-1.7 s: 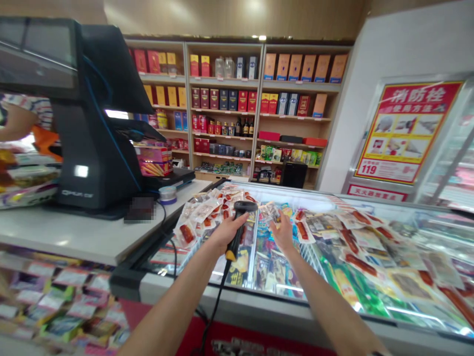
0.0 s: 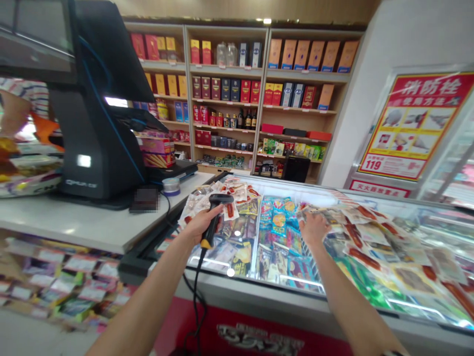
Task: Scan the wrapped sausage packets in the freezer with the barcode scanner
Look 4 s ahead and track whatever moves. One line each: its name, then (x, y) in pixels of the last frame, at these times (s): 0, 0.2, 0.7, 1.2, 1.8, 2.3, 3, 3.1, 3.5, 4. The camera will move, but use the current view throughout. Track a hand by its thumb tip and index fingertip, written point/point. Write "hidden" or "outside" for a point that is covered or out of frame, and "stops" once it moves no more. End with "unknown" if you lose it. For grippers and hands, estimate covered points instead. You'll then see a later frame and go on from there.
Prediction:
black and yellow barcode scanner: (213, 218) (206, 221) (201, 222) (237, 220) (249, 221) (255, 218) (278, 220) (280, 220) (288, 224) (284, 228)
small red sausage packet: (253, 193) (253, 193) (235, 207) (269, 210) (278, 211) (298, 210) hidden hidden hidden hidden
short red sausage in white wrapper: (188, 220) (188, 220) (188, 220) (188, 220) (188, 220) (188, 220) (188, 220) (188, 220) (185, 224) (219, 215)
left hand: (226, 206)/(223, 215) (217, 208)/(215, 218) (214, 210)/(212, 220) (249, 210)/(244, 221) (262, 210)/(257, 221) (267, 208)/(260, 218) (282, 217)/(283, 213) (266, 223)/(264, 217) (204, 227)/(188, 220) (221, 225)/(217, 213)
right hand: (302, 219)/(305, 213) (278, 210)/(280, 203) (237, 213)/(239, 206) (270, 215)/(272, 206) (277, 216)/(280, 208) (295, 214)/(300, 208) (280, 207)/(275, 212) (284, 208)/(280, 214) (289, 212)/(286, 217) (283, 216)/(279, 221)

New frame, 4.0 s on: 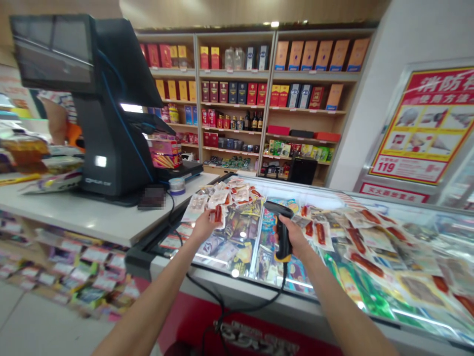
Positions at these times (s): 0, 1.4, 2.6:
black and yellow barcode scanner: (281, 229) (341, 234) (284, 241)
short red sausage in white wrapper: (218, 215) (284, 220) hidden
pale printed sausage packet: hidden (231, 212) (241, 206)
left hand: (221, 224)/(217, 213) (285, 230)/(287, 222) (237, 205)/(235, 203)
right hand: (281, 217)/(277, 222) (335, 220)/(335, 227) (278, 224)/(277, 234)

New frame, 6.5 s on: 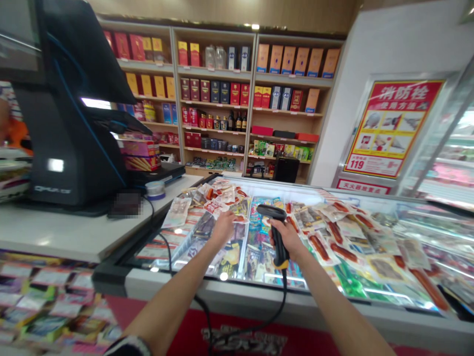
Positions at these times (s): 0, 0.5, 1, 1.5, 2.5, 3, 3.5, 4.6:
black and yellow barcode scanner: (276, 234) (278, 238) (285, 234) (326, 225) (278, 228) (273, 230) (276, 230) (296, 219)
small clear sausage packet: (237, 210) (239, 217) (245, 214) (287, 221) hidden hidden hidden hidden
long red sausage packet: hidden hidden hidden hidden (202, 203) (230, 206) (239, 208) (271, 219)
left hand: (235, 224)/(239, 222) (243, 223)/(237, 219) (251, 220)/(244, 218) (296, 225)/(289, 219) (201, 203)/(206, 199) (222, 204)/(225, 203) (231, 206)/(232, 206) (254, 215)/(249, 209)
right hand: (272, 221)/(269, 229) (273, 222)/(273, 231) (279, 220)/(278, 228) (323, 212)/(322, 220) (273, 215)/(273, 224) (268, 215)/(267, 223) (271, 214)/(269, 222) (293, 206)/(292, 215)

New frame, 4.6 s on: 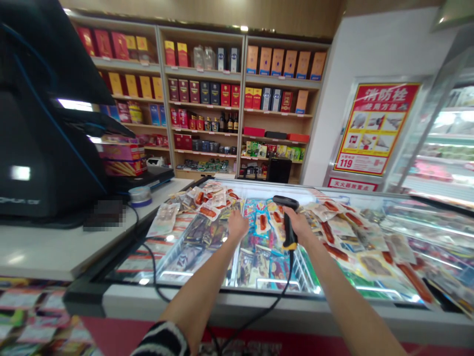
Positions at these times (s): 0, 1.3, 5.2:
black and yellow barcode scanner: (287, 222) (260, 234) (246, 233)
left hand: (246, 219)/(241, 212) (213, 218)/(208, 212) unknown
right hand: (284, 208)/(284, 218) (255, 221)/(255, 230) (241, 216)/(240, 225)

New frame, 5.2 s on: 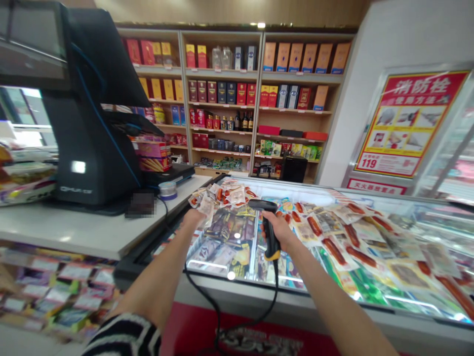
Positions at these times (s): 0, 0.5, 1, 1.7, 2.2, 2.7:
black and yellow barcode scanner: (269, 228) (263, 224) (274, 222) (291, 212) (329, 215) (321, 211)
long white-backed sausage packet: hidden hidden (234, 206) (245, 208) (276, 222) (300, 224)
right hand: (263, 212)/(262, 221) (261, 206)/(257, 215) (271, 202)/(266, 212) (287, 197)/(285, 206) (326, 201)/(325, 209) (318, 197)/(316, 206)

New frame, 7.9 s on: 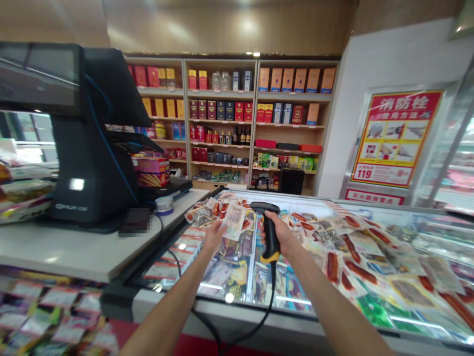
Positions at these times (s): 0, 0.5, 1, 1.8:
black and yellow barcode scanner: (269, 230) (278, 228) (284, 229) (292, 228)
white-backed sausage packet: (233, 221) (239, 220) (241, 219) (255, 221)
left hand: (229, 226)/(228, 226) (231, 226)/(232, 224) (232, 226)/(233, 224) (248, 226)/(250, 226)
right hand: (265, 213)/(262, 222) (274, 211)/(273, 221) (280, 213)/(277, 222) (289, 213)/(287, 220)

